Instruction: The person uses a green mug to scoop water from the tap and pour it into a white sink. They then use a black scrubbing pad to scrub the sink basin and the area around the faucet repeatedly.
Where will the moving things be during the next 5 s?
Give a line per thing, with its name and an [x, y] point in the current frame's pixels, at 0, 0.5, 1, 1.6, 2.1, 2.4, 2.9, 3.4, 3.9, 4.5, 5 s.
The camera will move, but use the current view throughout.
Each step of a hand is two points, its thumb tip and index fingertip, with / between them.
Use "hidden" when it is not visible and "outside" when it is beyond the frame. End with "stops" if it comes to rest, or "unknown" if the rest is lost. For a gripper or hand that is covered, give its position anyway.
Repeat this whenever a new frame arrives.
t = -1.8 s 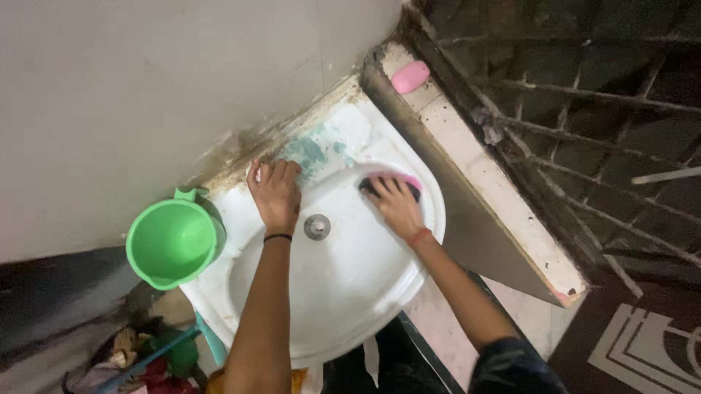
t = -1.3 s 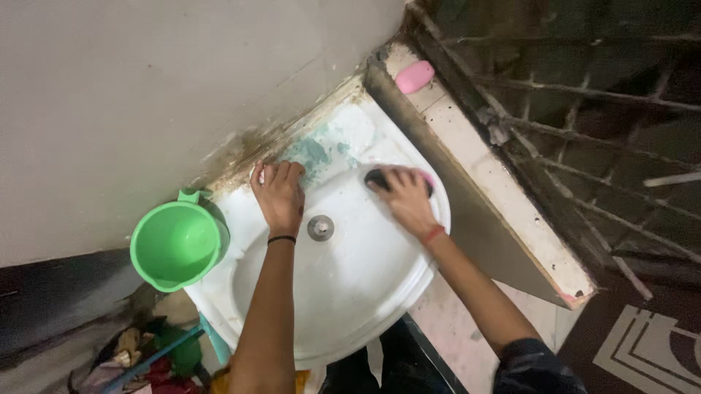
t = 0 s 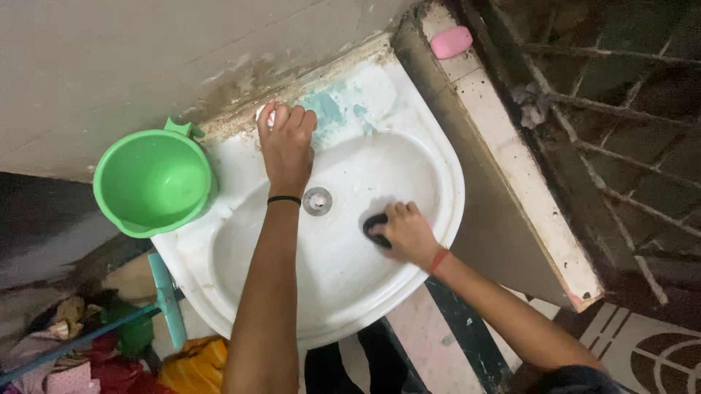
black oval scrub brush: [387, 230] [450, 185] [466, 176] [455, 150] [445, 138] [464, 156] [460, 162] [462, 160] [472, 171] [457, 146] [459, 153]
right hand: [385, 242]/[376, 227] [426, 201]/[431, 165] [434, 190]/[447, 155] [422, 168]/[438, 133] [412, 156]/[426, 121] [427, 173]/[444, 135] [430, 181]/[446, 144] [432, 177]/[444, 142] [440, 183]/[454, 147] [427, 164]/[440, 130] [429, 174]/[444, 138]

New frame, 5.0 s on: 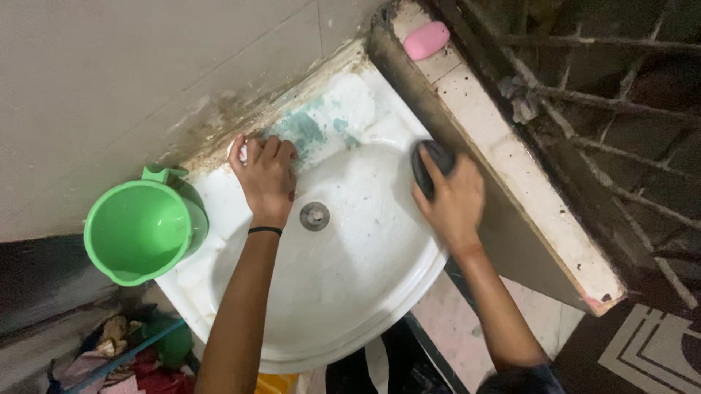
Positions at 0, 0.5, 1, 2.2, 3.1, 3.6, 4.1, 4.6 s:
black oval scrub brush: [435, 170] [407, 136] [357, 95] [349, 106] stops
right hand: [413, 188]/[424, 151] [389, 155]/[400, 117] [346, 110]/[352, 69] [320, 151]/[309, 116] [363, 134]/[346, 106] [353, 132]/[339, 102] [355, 157]/[343, 123] [310, 140]/[305, 102]

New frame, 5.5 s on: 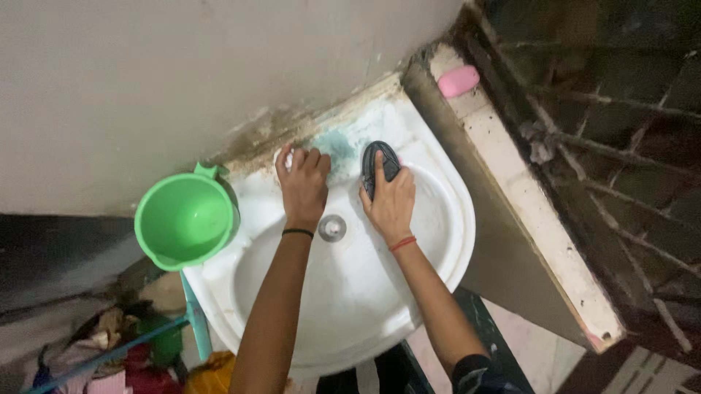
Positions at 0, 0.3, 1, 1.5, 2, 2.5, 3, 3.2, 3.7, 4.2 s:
black oval scrub brush: [380, 170] [386, 179] [424, 152] [405, 133] [424, 133] [409, 144] [416, 128] [400, 143] [453, 163] [446, 152]
right hand: [362, 186]/[381, 149] [372, 199]/[385, 158] [402, 174]/[421, 130] [387, 166]/[402, 120] [402, 162]/[416, 120] [397, 167]/[408, 126] [405, 157]/[409, 110] [387, 169]/[393, 124] [431, 191]/[440, 149] [419, 170]/[437, 130]

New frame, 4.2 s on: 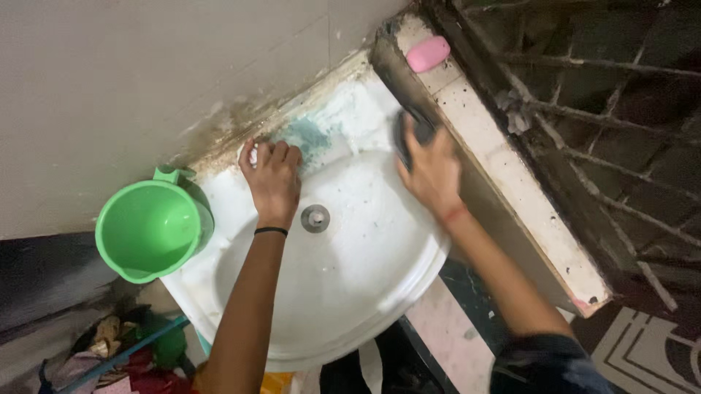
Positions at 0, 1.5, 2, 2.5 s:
black oval scrub brush: [416, 139] [384, 94] [395, 121] [401, 149]
right hand: [395, 158]/[409, 115] [368, 118]/[382, 74] [376, 138]/[389, 94] [386, 168]/[395, 124]

